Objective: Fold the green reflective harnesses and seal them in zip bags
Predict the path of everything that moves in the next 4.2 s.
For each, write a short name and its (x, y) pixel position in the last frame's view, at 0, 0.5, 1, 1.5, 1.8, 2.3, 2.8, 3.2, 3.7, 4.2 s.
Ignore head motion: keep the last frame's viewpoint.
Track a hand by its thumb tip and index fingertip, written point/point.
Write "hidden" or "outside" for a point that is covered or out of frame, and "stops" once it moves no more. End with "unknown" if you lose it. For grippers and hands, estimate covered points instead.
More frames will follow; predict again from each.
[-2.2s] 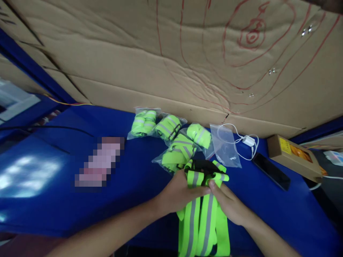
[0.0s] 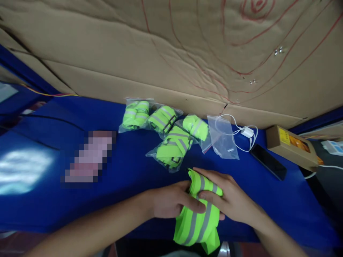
green reflective harness: (201, 207) (199, 199) (204, 200) (195, 203) (199, 199) (207, 195) (197, 199) (201, 213) (216, 182) (249, 171)
left hand: (211, 218)/(220, 206) (217, 212)/(223, 210) (214, 213)/(215, 208) (211, 202)/(210, 206) (215, 223)/(218, 201) (213, 228)/(218, 231) (212, 213)/(208, 226) (211, 235)/(201, 234) (205, 178)/(212, 193) (191, 186)/(207, 175)
right hand: (199, 196)/(193, 170) (210, 173)/(213, 189) (211, 167)/(205, 165) (197, 191)/(193, 166) (202, 179)/(200, 160) (209, 170)/(201, 178) (198, 192)/(194, 167) (197, 222)/(188, 179) (219, 169)/(218, 151) unknown

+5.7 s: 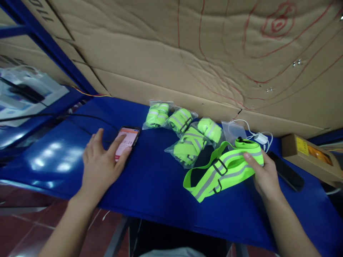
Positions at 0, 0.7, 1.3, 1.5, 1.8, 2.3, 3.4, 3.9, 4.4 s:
green reflective harness: (234, 166) (231, 176) (223, 196) (219, 186) (212, 187) (212, 185) (218, 184) (211, 182) (205, 186)
left hand: (127, 148)/(123, 135) (192, 204)/(187, 157) unknown
right hand: (243, 154)/(244, 146) (237, 169)/(239, 149) (224, 188)/(227, 161) (219, 184)/(221, 158) (213, 180)/(218, 155) (212, 171)/(215, 150) (225, 165)/(213, 169) (215, 166)/(211, 156) (201, 186)/(201, 162)

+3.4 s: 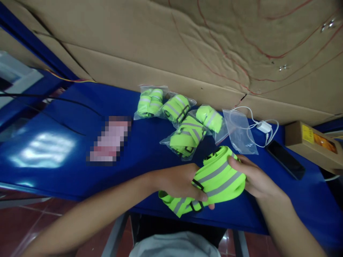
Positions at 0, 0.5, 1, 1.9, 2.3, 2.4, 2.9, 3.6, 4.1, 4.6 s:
green reflective harness: (219, 178) (212, 176) (205, 180) (210, 174) (222, 172) (221, 175) (215, 179) (210, 173) (218, 161) (224, 166)
left hand: (212, 201)/(216, 206) (217, 200)/(221, 204) (210, 203)/(212, 196) (219, 208)/(218, 186) (219, 197)/(216, 207) (220, 198)/(218, 213) (223, 203)/(226, 218) (214, 198)/(212, 203) (217, 178)/(210, 184) (219, 182)/(224, 156)
right hand: (226, 158)/(213, 162) (215, 159)/(211, 148) (200, 181)/(200, 154) (209, 166)/(210, 144) (227, 158)/(215, 161) (226, 157)/(212, 165) (213, 160)/(207, 153) (203, 203)/(202, 153) (212, 172)/(211, 149) (235, 176)/(214, 152)

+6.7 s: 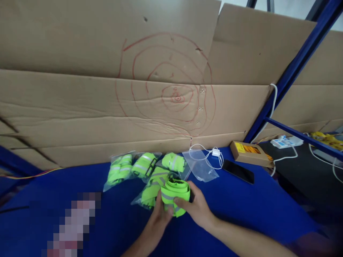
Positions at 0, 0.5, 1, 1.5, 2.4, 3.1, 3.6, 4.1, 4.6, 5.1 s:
green reflective harness: (175, 195) (167, 192) (147, 181) (161, 188) (183, 212) (182, 214) (182, 209) (182, 206) (182, 205) (179, 206)
clear zip bag: (200, 165) (200, 165) (197, 162) (197, 161) (185, 173) (193, 170) (189, 170) (191, 174) (192, 171) (193, 170)
right hand: (174, 200)/(177, 188) (188, 182)/(186, 169) (211, 173)/(201, 165) (195, 173)/(183, 171) (187, 194)/(184, 198) (190, 199)/(183, 196) (190, 193)/(186, 192) (187, 189)/(185, 193) (188, 189)/(186, 191) (192, 197)/(181, 195)

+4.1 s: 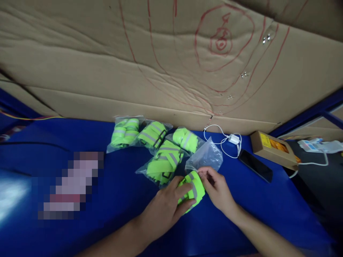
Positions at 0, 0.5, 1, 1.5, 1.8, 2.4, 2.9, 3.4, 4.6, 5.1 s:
green reflective harness: (192, 189) (192, 188) (189, 190) (186, 183) (187, 184) (183, 181) (183, 175) (188, 180) hidden hidden
clear zip bag: (205, 157) (207, 154) (210, 154) (193, 145) (193, 143) (197, 148) (191, 152) (194, 158) hidden hidden
left hand: (192, 200)/(194, 191) (191, 196)/(194, 184) (189, 189)/(183, 175) (184, 182)/(181, 171) (183, 184)/(181, 170) (177, 178)/(175, 169) (174, 174)/(170, 167) (184, 195)/(176, 160) unknown
right hand: (200, 174)/(197, 176) (202, 175)/(198, 175) (206, 183)/(194, 180) (208, 183)/(203, 176) (206, 178)/(201, 173) (202, 185)/(201, 187) (185, 203)/(181, 181) (192, 198)/(187, 178) unknown

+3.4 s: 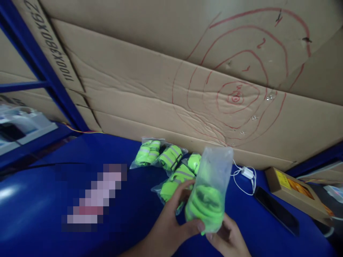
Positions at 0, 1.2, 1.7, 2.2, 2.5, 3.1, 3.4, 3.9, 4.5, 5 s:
green reflective harness: (205, 208) hidden hidden hidden (194, 255) (197, 236) (197, 255) (196, 253) outside outside
clear zip bag: (211, 186) hidden hidden (202, 217) (195, 242) (196, 226) (196, 245) (195, 244) (195, 249) (196, 252)

